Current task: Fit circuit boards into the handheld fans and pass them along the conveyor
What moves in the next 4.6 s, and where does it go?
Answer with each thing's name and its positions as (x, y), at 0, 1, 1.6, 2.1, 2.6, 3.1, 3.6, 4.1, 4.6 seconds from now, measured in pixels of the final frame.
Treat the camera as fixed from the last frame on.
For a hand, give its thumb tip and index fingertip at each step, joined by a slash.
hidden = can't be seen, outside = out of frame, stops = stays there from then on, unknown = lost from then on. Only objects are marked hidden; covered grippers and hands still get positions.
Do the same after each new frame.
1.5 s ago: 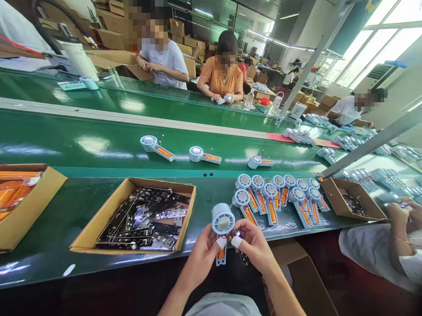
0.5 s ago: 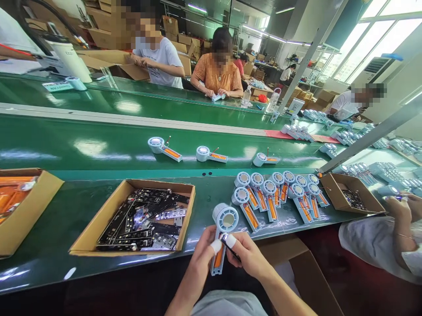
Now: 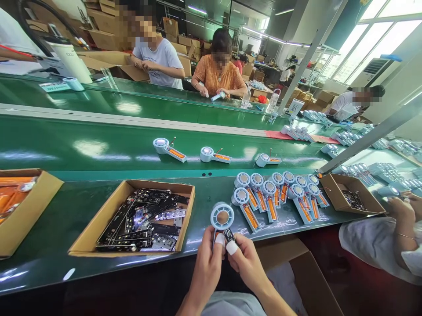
light blue handheld fan: (221, 227) (220, 226) (217, 219) (212, 219) (217, 210) (211, 203) stops
black circuit board: (231, 242) (228, 243) (223, 234) (219, 229) (221, 219) (205, 213) stops
light blue handheld fan: (245, 205) (245, 205) (245, 205) (245, 205) (245, 205) (245, 205) (245, 204) (245, 205) (241, 217)
left hand: (219, 235)/(219, 227) (222, 227)/(224, 226) (220, 228)/(215, 220) (214, 226)/(210, 220) (216, 227)/(222, 226) (174, 208)/(178, 205) (171, 219)/(175, 215) unknown
right hand: (228, 241)/(228, 254) (237, 256)/(230, 237) (226, 248)/(222, 222) (227, 249)/(218, 222) (222, 237)/(218, 214) (229, 233)/(229, 209) (250, 210)/(246, 203) (250, 212)/(246, 209) (250, 227)/(243, 226)

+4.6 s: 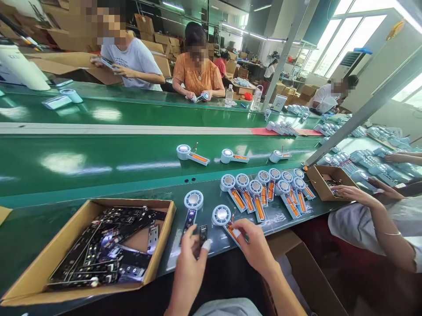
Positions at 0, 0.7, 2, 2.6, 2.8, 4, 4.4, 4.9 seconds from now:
light blue handheld fan: (226, 222) (222, 221) (217, 228) (218, 226) (218, 225) (212, 230) stops
black circuit board: (203, 237) (191, 243) (200, 243) (201, 242) (201, 240) (195, 248) (196, 248) (196, 253)
left hand: (208, 240)/(199, 226) (200, 242)/(201, 239) (203, 241)/(207, 247) (198, 248)/(207, 240) (197, 247)/(208, 241) (194, 251)/(199, 240) (201, 248)/(207, 243) (199, 251)/(201, 240)
right hand: (236, 231)/(229, 231) (223, 234)/(211, 228) (214, 236)/(212, 244) (214, 238)/(210, 245) (214, 235)/(209, 240) (213, 238)/(202, 235) (214, 242)/(204, 245) (214, 238)/(205, 242)

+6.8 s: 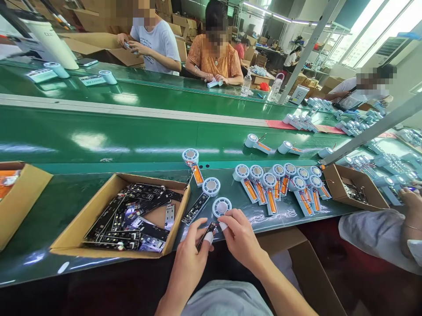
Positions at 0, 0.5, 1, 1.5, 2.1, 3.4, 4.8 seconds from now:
black circuit board: (206, 235) (213, 226) (212, 228) (211, 230) (241, 252) (231, 236) (235, 234)
left hand: (206, 235)/(209, 222) (210, 237)/(216, 224) (210, 235)/(217, 224) (212, 232)/(220, 224) (234, 231)/(234, 226) (222, 234)/(219, 219) (225, 220)/(229, 219)
right hand: (227, 224)/(214, 222) (222, 223)/(214, 226) (222, 221)/(215, 226) (221, 220)/(214, 224) (233, 236)/(232, 232) (230, 230)/(236, 252) (234, 238)/(231, 218)

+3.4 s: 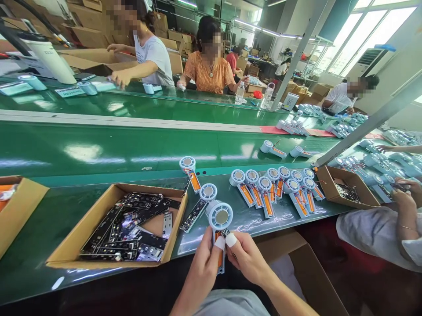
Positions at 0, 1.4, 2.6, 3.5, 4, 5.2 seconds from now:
light blue handheld fan: (202, 201) (202, 201) (202, 201) (205, 200) (215, 197) (215, 197)
black circuit board: (193, 215) (193, 215) (193, 215) (201, 206) (222, 207) (222, 207)
light blue handheld fan: (220, 227) (221, 221) (220, 217) (231, 200) (227, 188) (228, 191)
black circuit board: (228, 241) (233, 239) (225, 233) (232, 208) (228, 197) (232, 203)
left hand: (220, 239)/(216, 224) (222, 224)/(226, 223) (222, 224)/(219, 211) (206, 212)/(206, 208) (201, 214)/(206, 204) (188, 187)/(190, 189)
right hand: (227, 233)/(234, 255) (231, 242)/(227, 222) (230, 244)/(225, 216) (237, 221)/(235, 201) (224, 207)/(230, 188) (196, 173)/(189, 176)

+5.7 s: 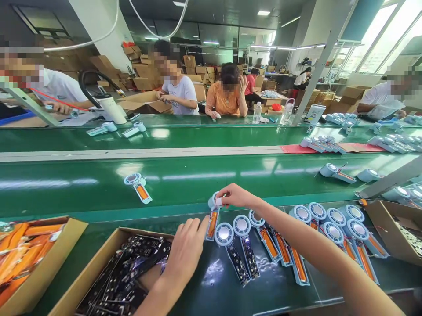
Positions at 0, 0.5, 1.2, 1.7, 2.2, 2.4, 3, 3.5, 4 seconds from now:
left hand: (193, 230)/(207, 217) (196, 220)/(201, 223) (197, 220)/(204, 219) stops
right hand: (218, 202)/(214, 205) (213, 209)/(206, 214) (211, 210)/(207, 217) (210, 210)/(207, 214) (211, 210)/(208, 215) (211, 209)/(209, 214) (211, 209)/(210, 215) (211, 209)/(207, 213) (212, 210)/(208, 212)

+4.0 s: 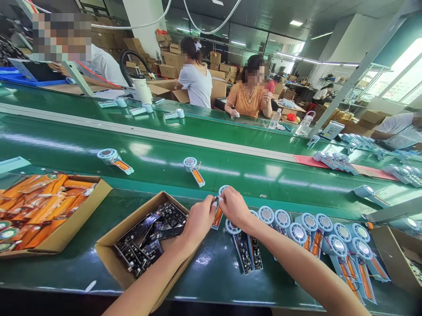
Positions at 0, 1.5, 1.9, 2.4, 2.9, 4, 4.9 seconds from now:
light blue handheld fan: (220, 205) (221, 204) (222, 203) (222, 192) (220, 198) (233, 225) (235, 235)
black circuit board: (214, 201) (215, 201) (221, 199) (231, 195) (241, 206) (245, 260) (249, 267)
left hand: (212, 205)/(217, 204) (213, 204)/(218, 208) (218, 200)/(222, 207) (229, 199)/(226, 198) (224, 207)/(220, 200) (233, 242)/(232, 222) (234, 243)/(238, 238)
right hand: (224, 201)/(221, 201) (224, 199)/(217, 202) (218, 194)/(222, 202) (227, 198)/(227, 192) (246, 208)/(238, 204) (241, 244)/(243, 266) (245, 270)/(244, 249)

